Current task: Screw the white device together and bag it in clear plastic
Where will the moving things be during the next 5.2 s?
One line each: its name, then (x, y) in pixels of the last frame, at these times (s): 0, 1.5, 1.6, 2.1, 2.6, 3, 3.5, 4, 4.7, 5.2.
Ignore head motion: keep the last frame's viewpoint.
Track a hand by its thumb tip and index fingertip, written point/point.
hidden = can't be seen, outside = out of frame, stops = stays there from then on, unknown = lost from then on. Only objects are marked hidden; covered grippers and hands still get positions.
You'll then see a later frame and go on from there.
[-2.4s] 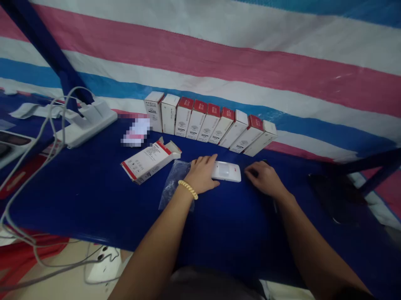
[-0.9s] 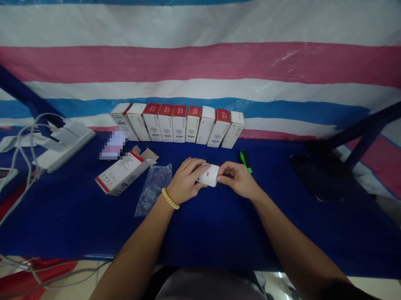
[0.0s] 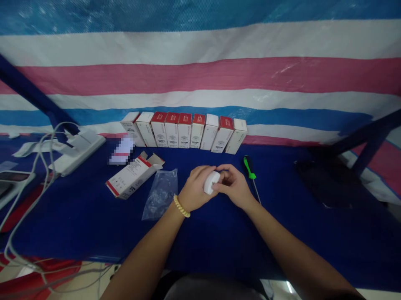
white plastic sensor device: (211, 182) (202, 176) (202, 176) (200, 173) (197, 173) stops
green and black screwdriver: (252, 176) (244, 163) (244, 163) (244, 162) (238, 165) (233, 167) stops
left hand: (219, 187)/(216, 168) (199, 181)/(204, 163) (199, 181)/(205, 164) (198, 177)/(200, 161) (196, 177)/(195, 162) (203, 178)/(190, 162) (209, 184)/(193, 165) (207, 181)/(194, 165) (203, 176)/(193, 164) (203, 177)/(194, 165)
right hand: (212, 188)/(217, 170) (247, 156)/(267, 153) (247, 156)/(267, 153) (249, 157)/(270, 154) (245, 155)/(258, 151) (251, 154)/(253, 168) (250, 154)/(252, 168) (253, 154)/(248, 164) (254, 154)/(248, 165) (251, 162)/(245, 161)

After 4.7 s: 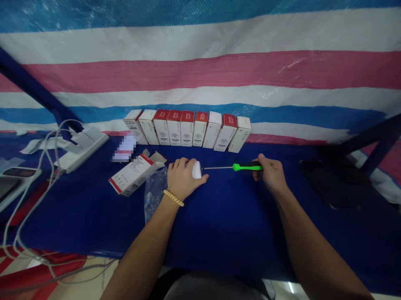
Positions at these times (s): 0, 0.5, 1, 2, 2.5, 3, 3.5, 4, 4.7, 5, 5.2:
white plastic sensor device: (196, 170) (196, 171) (196, 171) (197, 173) (198, 174) (189, 174) (189, 174) (189, 174) (203, 174) stops
green and black screwdriver: (237, 167) (235, 167) (236, 167) (235, 167) (239, 169) (243, 163) (240, 165) stops
left hand: (205, 174)/(195, 162) (205, 175)/(196, 163) (204, 174)/(196, 163) (205, 179)/(198, 166) (209, 182)/(201, 160) (140, 156)/(161, 132) (139, 156)/(156, 134) (132, 158)/(164, 145) (150, 155)/(170, 148) (144, 152)/(174, 139) (143, 157)/(177, 142)
right hand: (258, 153)/(251, 164) (254, 160)/(248, 159) (260, 151)/(252, 163) (251, 158)/(250, 162) (254, 152)/(258, 169) (261, 151)/(261, 161) (251, 171)/(255, 166) (202, 186)/(199, 166) (214, 184)/(215, 170) stops

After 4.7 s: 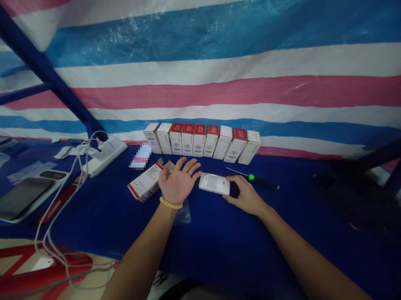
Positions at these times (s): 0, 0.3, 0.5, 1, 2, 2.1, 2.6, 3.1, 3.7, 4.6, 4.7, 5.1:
white plastic sensor device: (214, 184) (214, 184) (216, 185) (215, 187) (214, 187) (214, 187) (216, 188) (219, 191) (222, 193) (238, 192) (239, 192) (237, 196)
clear plastic bag: (182, 212) (182, 212) (182, 212) (182, 212) (182, 212) (182, 212) (182, 212) (182, 212) (182, 212) (182, 212) (182, 212) (178, 204)
left hand: (168, 164)/(185, 158) (163, 162)/(189, 150) (162, 165)/(191, 153) (168, 169)/(196, 155) (162, 169)/(182, 158) (164, 167)/(180, 160) (207, 179)/(202, 168) (221, 203)/(219, 179) (228, 210)/(221, 180) (160, 177)/(152, 162) (160, 178)/(151, 163) (171, 226)/(173, 212)
right hand: (225, 194)/(225, 181) (225, 195)/(225, 180) (225, 196)/(224, 180) (225, 198)/(224, 181) (225, 198)/(223, 182) (225, 198)/(224, 181) (225, 200)/(221, 181) (225, 199)/(221, 179) (221, 206)/(220, 184) (233, 188)/(241, 164) (234, 185)/(237, 166) (230, 192)/(231, 174)

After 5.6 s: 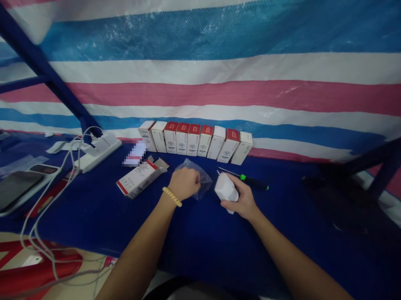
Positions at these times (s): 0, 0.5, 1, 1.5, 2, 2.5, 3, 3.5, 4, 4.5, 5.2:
white plastic sensor device: (226, 191) (218, 195) (221, 189) (223, 180) (220, 178) (219, 179) (223, 184) (220, 182) (219, 181) (219, 183) (203, 176)
clear plastic bag: (197, 178) (202, 171) (201, 170) (214, 162) (217, 162) (219, 162) (226, 176) (224, 182) (220, 181) (220, 182) (204, 176)
left hand: (194, 182)/(196, 184) (202, 178)/(207, 177) (212, 183)/(215, 184) (205, 168)/(199, 164) (221, 184)/(215, 167) (219, 189)/(216, 171) (218, 196)/(219, 181) (224, 192)/(219, 175) (219, 195)/(214, 187) (223, 196)/(218, 182) (208, 172)/(206, 168)
right hand: (219, 201)/(221, 174) (217, 207)/(218, 174) (216, 198)/(222, 172) (215, 190)/(229, 174) (211, 190)/(226, 170) (211, 192)/(225, 168) (216, 203)/(224, 171) (214, 197)/(216, 177) (214, 194)/(215, 179) (215, 194)/(214, 183) (219, 188)/(216, 189)

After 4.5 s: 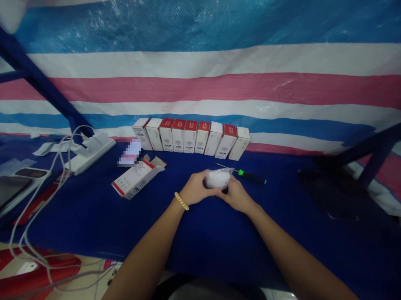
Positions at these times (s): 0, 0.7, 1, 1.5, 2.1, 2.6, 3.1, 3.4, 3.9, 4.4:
white plastic sensor device: (218, 179) (202, 173) (202, 172) (204, 173) (200, 167) (199, 166) (202, 169) (210, 176) (216, 173) (218, 173)
clear plastic bag: (219, 178) (203, 173) (203, 173) (205, 175) (201, 170) (201, 169) (205, 172) (210, 176) (215, 173) (216, 172)
left hand: (222, 192)/(217, 179) (207, 169)/(204, 165) (209, 173)/(201, 161) (214, 173)/(205, 164) (209, 169)/(194, 161) (209, 168)/(193, 161) (208, 166)/(200, 162) (216, 172)/(214, 170) (203, 174)/(205, 162) (220, 182)/(222, 183)
right hand: (214, 190)/(212, 179) (218, 185)/(215, 186) (217, 186)/(218, 173) (224, 181)/(220, 183) (210, 191)/(210, 181) (213, 189)/(218, 192) (218, 190)/(228, 165) (221, 187)/(216, 182) (228, 181)/(221, 180) (226, 181)/(222, 180)

